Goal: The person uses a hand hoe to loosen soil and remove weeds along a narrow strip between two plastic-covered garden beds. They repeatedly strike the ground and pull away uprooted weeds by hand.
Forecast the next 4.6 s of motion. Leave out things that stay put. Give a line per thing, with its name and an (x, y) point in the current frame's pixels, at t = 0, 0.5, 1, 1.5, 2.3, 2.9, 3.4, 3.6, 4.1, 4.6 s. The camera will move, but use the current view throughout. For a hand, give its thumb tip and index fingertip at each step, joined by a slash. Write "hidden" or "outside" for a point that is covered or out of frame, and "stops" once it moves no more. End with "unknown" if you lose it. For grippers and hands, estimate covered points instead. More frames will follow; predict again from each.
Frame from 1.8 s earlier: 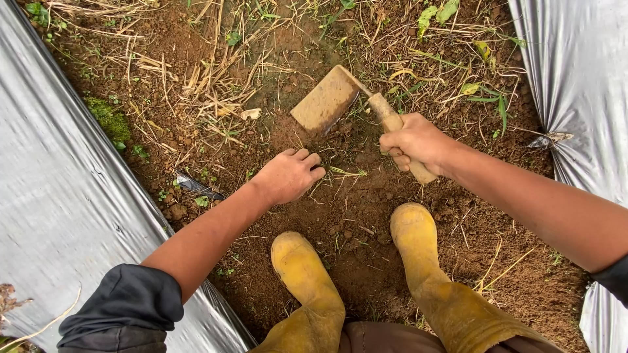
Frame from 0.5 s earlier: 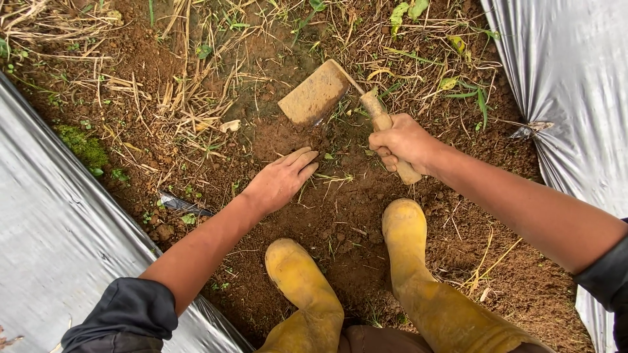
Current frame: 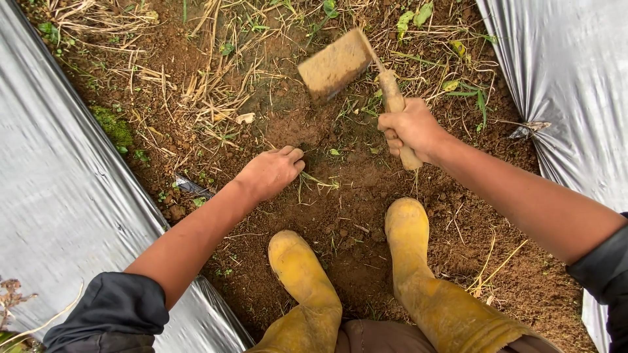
hand hoe with wooden handle: (373, 77) (349, 91) (359, 93) (363, 92) (392, 70) (375, 104) (385, 85) (378, 94) (377, 116) (377, 125)
yellow-green weed stalk: (316, 180) (292, 159) (269, 135) (264, 150) stops
left hand: (280, 170)/(298, 168) (282, 139)/(288, 124) (310, 158)/(319, 152) (297, 178)/(309, 170) (301, 179)/(309, 170) stops
right hand: (378, 126)/(377, 121) (368, 131)/(367, 128) (377, 132)/(374, 131) (382, 133)/(378, 131) (390, 122)/(388, 117) (385, 148)/(384, 145) (391, 133)/(390, 128) (394, 138)/(391, 134) (389, 159)/(387, 156) (391, 167)/(389, 164)

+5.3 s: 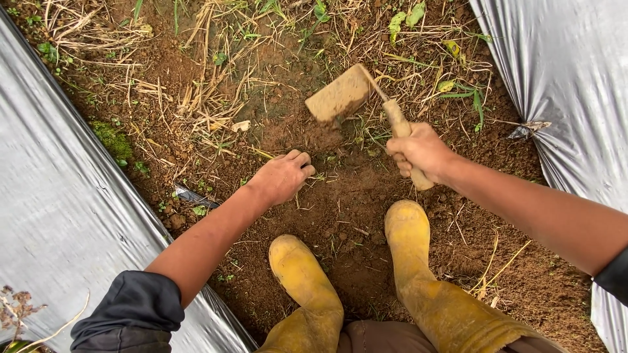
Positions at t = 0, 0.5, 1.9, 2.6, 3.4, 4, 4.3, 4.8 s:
hand hoe with wooden handle: (377, 106) (365, 129) (396, 69) (396, 78) (374, 120) (373, 111) (380, 59) (386, 66)
yellow-green weed stalk: (263, 153) (262, 152) (272, 141) (288, 146) (288, 147) (284, 141) stops
left hand: (300, 184)/(306, 174) (299, 181)/(304, 172) (314, 171)/(336, 166) (297, 186)/(311, 183) (290, 189)/(297, 188) stops
right hand: (389, 149)/(387, 146) (383, 164)/(383, 164) (403, 115)/(403, 112) (405, 129)/(402, 122) (393, 160)/(389, 158) (389, 151)/(387, 150) (389, 116)/(389, 111) (391, 120)/(391, 115)

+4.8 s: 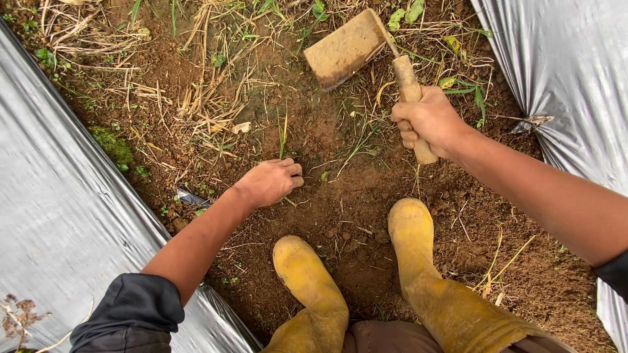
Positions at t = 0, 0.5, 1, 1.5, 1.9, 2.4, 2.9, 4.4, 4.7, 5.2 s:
hand hoe with wooden handle: (387, 62) (369, 94) (372, 103) (370, 116) (383, 84) (378, 115) (374, 143) (394, 112) (394, 89) (386, 113)
yellow-green weed stalk: (284, 138) (265, 132) (243, 131) (247, 143) stops
left hand: (290, 185)/(295, 185) (276, 174)/(284, 179) (267, 173)/(269, 171) (277, 179)/(291, 160) (293, 176)/(319, 157) (281, 186)/(296, 172) (277, 187)/(292, 175) (281, 184)/(290, 175) stops
right hand: (393, 116)/(393, 111) (384, 134)/(381, 130) (387, 144)/(387, 140) (386, 154)/(385, 153) (395, 127)/(393, 124) (387, 157)/(387, 155) (391, 180)/(391, 181) (404, 157)/(404, 155) (403, 136)/(403, 133) (408, 152)/(408, 153)

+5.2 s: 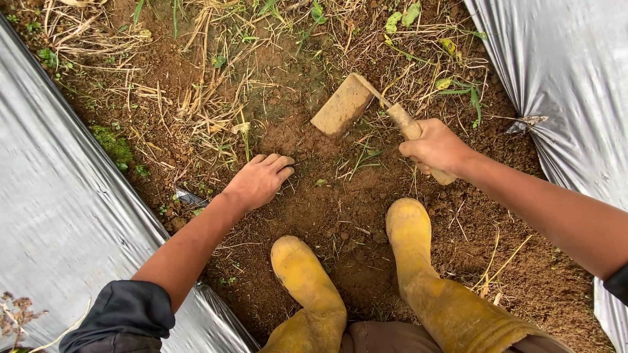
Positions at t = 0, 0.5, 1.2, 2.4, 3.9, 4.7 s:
hand hoe with wooden handle: (383, 112) (380, 118) (479, 130) (483, 131) (405, 122) (433, 82)
left hand: (279, 181)/(288, 173) (279, 181)/(288, 173) (279, 181)/(299, 170) (306, 172)/(341, 159) (312, 192)/(333, 183) (312, 190)/(333, 183)
right hand: (405, 150)/(404, 152) (403, 156)/(403, 157) (509, 172)/(521, 176) (517, 166)/(531, 174) (424, 163)/(422, 163) (435, 130)/(435, 129)

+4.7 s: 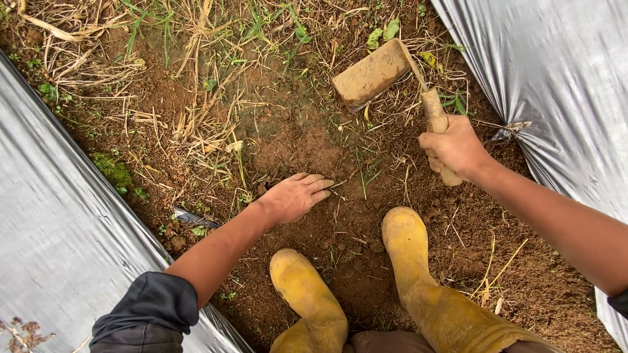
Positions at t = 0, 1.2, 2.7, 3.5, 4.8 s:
hand hoe with wooden handle: (414, 94) (401, 164) (378, 147) (421, 146) (366, 122)
left hand: (304, 204)/(325, 196) (329, 197)/(368, 194) (318, 197)/(348, 194) (304, 200)/(326, 196) (264, 201)/(272, 198)
right hand: (419, 141)/(419, 140) (418, 204)/(420, 206) (392, 186)/(399, 187) (448, 184)/(448, 184) (368, 167)/(368, 165)

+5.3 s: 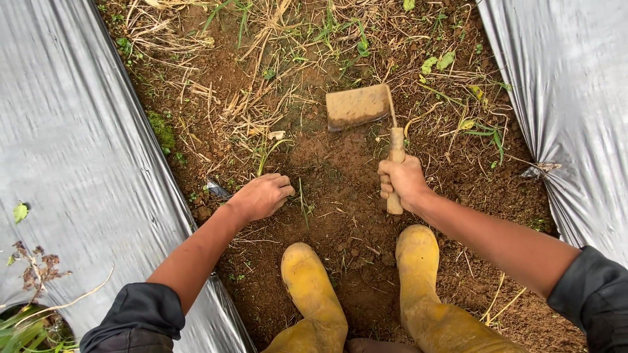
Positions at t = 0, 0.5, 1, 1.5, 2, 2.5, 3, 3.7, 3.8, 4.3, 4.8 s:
hand hoe with wooden handle: (386, 128) (364, 143) (356, 161) (374, 138) (391, 155) (384, 210) (374, 205) (305, 99) (309, 101) outside (262, 83)
left hand: (286, 198)/(288, 197) (287, 201)/(288, 196) (292, 202)/(287, 197) (326, 219)/(325, 213) (336, 225)/(337, 224) (333, 213)/(358, 216) (331, 232)/(356, 225) (244, 170)/(259, 154) (239, 172)/(253, 158) (233, 146)/(235, 127) (252, 175)/(257, 168)
right hand: (379, 170)/(379, 166) (362, 184)/(361, 184) (360, 199)/(361, 199) (373, 178)/(375, 176) (388, 196)/(392, 196) (387, 250)/(393, 253) (380, 247)/(383, 248) (316, 143)/(319, 140) (322, 143)/(324, 140) (282, 18)/(284, 5) (286, 114)/(285, 112)

